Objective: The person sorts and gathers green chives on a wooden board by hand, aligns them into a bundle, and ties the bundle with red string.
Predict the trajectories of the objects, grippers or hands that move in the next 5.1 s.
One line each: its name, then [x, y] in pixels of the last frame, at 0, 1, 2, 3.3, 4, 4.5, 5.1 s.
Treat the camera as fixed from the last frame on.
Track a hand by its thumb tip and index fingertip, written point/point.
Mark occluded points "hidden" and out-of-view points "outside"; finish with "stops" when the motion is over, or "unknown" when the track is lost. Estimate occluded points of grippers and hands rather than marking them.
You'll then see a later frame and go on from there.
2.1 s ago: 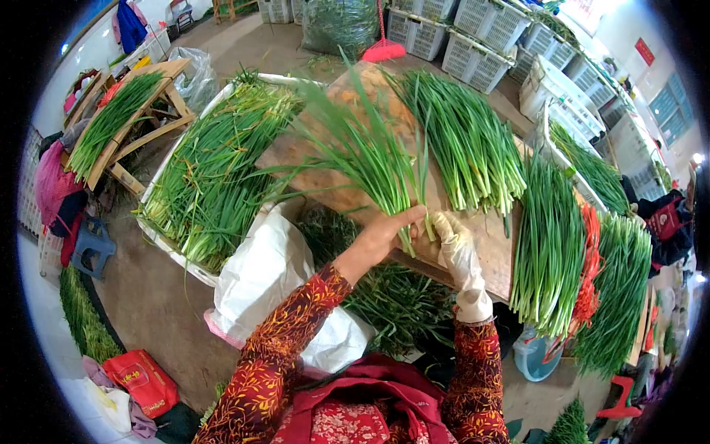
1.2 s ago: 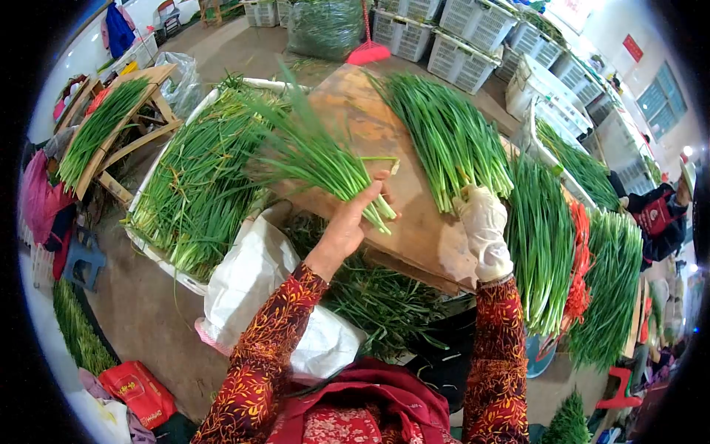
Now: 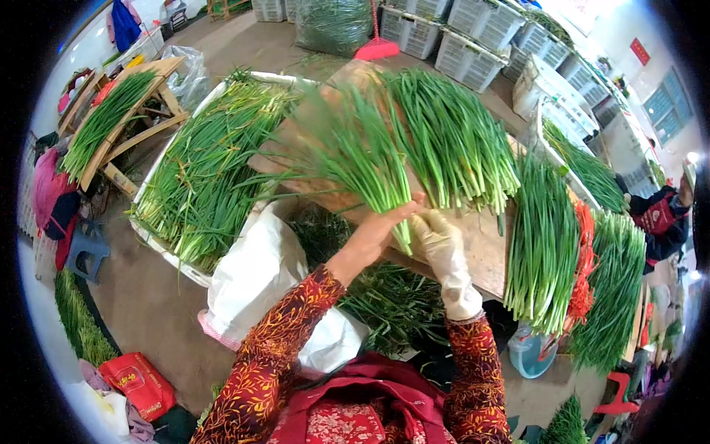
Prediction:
bunch of green chives: [372, 164] [363, 160] [367, 168] [374, 164] [366, 173] [325, 152] [314, 154]
left hand: [413, 208]/[419, 194] [407, 204]/[406, 195] [407, 212]/[410, 208] [417, 208]/[418, 203] [411, 222]/[414, 212] [365, 179]/[371, 182] [361, 173]/[371, 171]
right hand: [414, 222]/[412, 221] [414, 224]/[419, 221] [430, 205]/[426, 206] [435, 217]/[437, 216] [425, 207]/[423, 202] [394, 292]/[389, 285] [430, 237]/[434, 228]

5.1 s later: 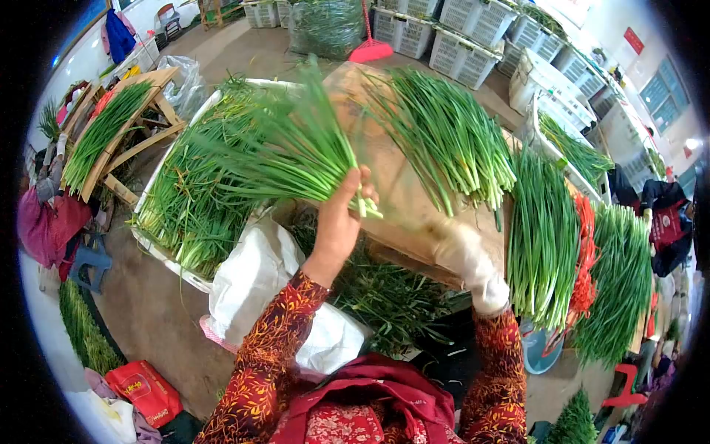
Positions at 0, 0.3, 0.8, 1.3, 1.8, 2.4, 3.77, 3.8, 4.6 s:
bunch of green chives: [305, 158] [279, 155] [242, 150] [254, 159] [324, 171] [353, 169] [559, 249] stops
single chive stalk: hidden [364, 256] [376, 254] [401, 176] [381, 184] stops
left hand: [351, 174]/[362, 172] [336, 162]/[341, 146] [288, 157]/[293, 141] [309, 170]/[314, 159] [367, 204]/[373, 197] [405, 219]/[400, 204] [577, 287]/[580, 293] [575, 287]/[578, 293] [571, 295]/[570, 298]
right hand: [425, 235]/[429, 226] [411, 270]/[413, 262] [426, 273]/[426, 271] [418, 220]/[424, 215] [458, 199]/[453, 205] [416, 225]/[415, 221] [562, 253]/[584, 236] [561, 253]/[583, 236] [557, 253]/[576, 225]

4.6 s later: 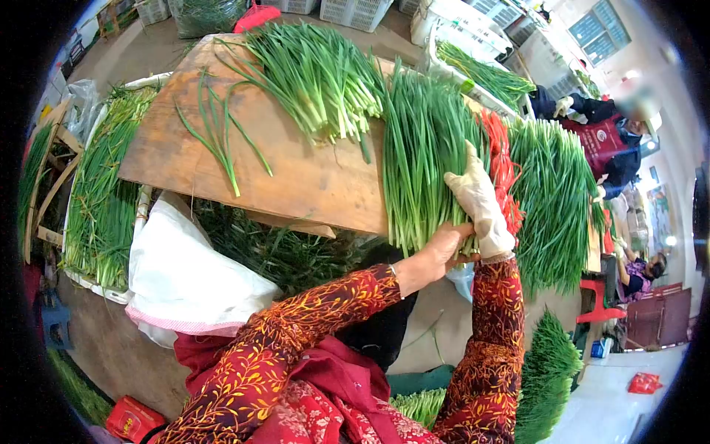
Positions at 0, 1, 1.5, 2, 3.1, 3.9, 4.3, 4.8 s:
single chive stalk: [220, 150] [220, 150] [212, 163] [263, 162] [293, 167] [290, 192] [591, 175] hidden
left hand: [480, 224]/[482, 227] [285, 260]/[297, 256] [222, 216]/[236, 206] [292, 197]/[306, 190] [178, 198]/[192, 203] [161, 170]/[172, 167] [204, 190]/[214, 195] [263, 205]/[273, 208]
right hand: [453, 176]/[473, 141] [407, 154]/[413, 131] [234, 194]/[250, 190] [327, 243]/[325, 255] [336, 216]/[330, 227] [399, 239]/[395, 236] [577, 205]/[568, 205] [501, 205]/[498, 201]

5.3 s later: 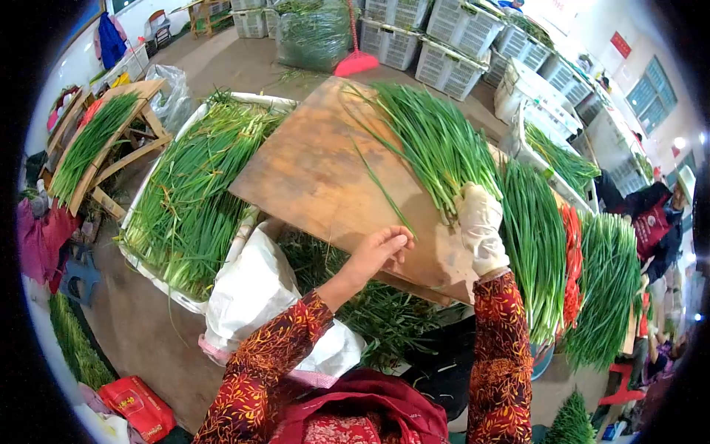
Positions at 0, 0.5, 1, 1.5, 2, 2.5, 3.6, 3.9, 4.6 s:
small bunch of green chives: hidden [378, 195] [362, 186] [350, 191] [352, 189] [365, 194] [312, 186] [285, 213] [311, 226]
left hand: [403, 238]/[411, 239] [397, 243]/[401, 233] [374, 245]/[375, 236] [366, 245]/[366, 230] [373, 250]/[365, 233] [366, 236]/[378, 229] [321, 203]/[340, 210] [316, 209]/[329, 211] [363, 240]/[374, 236]
right hand: [458, 195]/[465, 197] [411, 244]/[408, 246] [384, 231]/[386, 232] [428, 274]/[431, 273] [374, 232]/[382, 229] [382, 231]/[388, 227] [401, 325]/[398, 318] [396, 272]/[405, 264] [391, 226]/[395, 227]

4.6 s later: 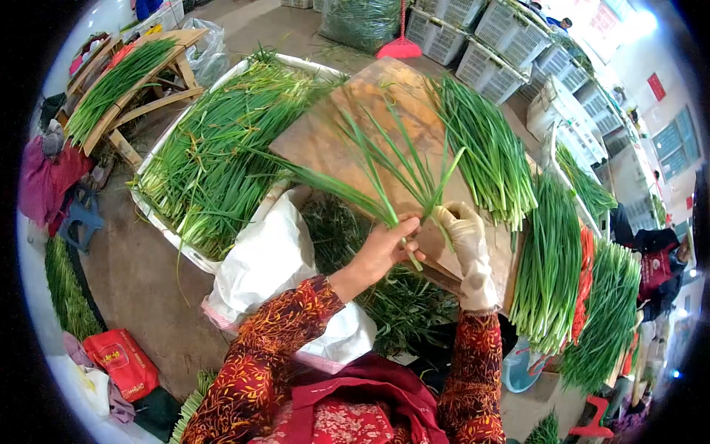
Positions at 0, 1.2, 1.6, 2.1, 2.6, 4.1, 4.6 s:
small bunch of green chives: [361, 198] [346, 141] [416, 173] [424, 164] [447, 186] [443, 180] [378, 106]
left hand: [414, 221]/[422, 220] [384, 161]/[385, 171] [431, 200]/[440, 206] [447, 188]/[447, 190] [461, 214]/[465, 218] [454, 217]/[460, 217] [390, 128]/[392, 139]
right hand: [438, 213]/[440, 214] [413, 329]/[418, 319] [438, 260]/[439, 264] [502, 203]/[510, 207] [480, 227]/[467, 231] [484, 212]/[472, 205] [482, 300]/[461, 297]

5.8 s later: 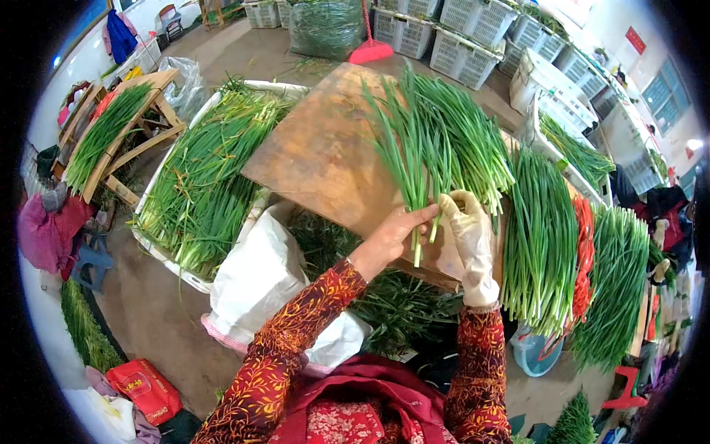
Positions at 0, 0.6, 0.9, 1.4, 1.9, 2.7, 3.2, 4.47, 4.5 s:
small bunch of green chives: [413, 172] [354, 148] [373, 160] [340, 166] [381, 166] [291, 146] [364, 156] [338, 152] [344, 156]
left hand: [435, 206]/[435, 206] [371, 173]/[377, 178] [379, 190]/[393, 189] [369, 181]/[377, 173] [411, 192]/[422, 195] [321, 146]/[331, 145] [405, 190]/[407, 187] [366, 175]/[379, 177] [369, 179]/[382, 179]
right hand: [445, 197]/[447, 199] [388, 333]/[393, 316] [391, 220]/[391, 204] [466, 181]/[472, 185] [423, 224]/[424, 220] [410, 266]/[414, 255] [433, 203]/[438, 204] [419, 294]/[420, 281] [425, 275]/[424, 266]

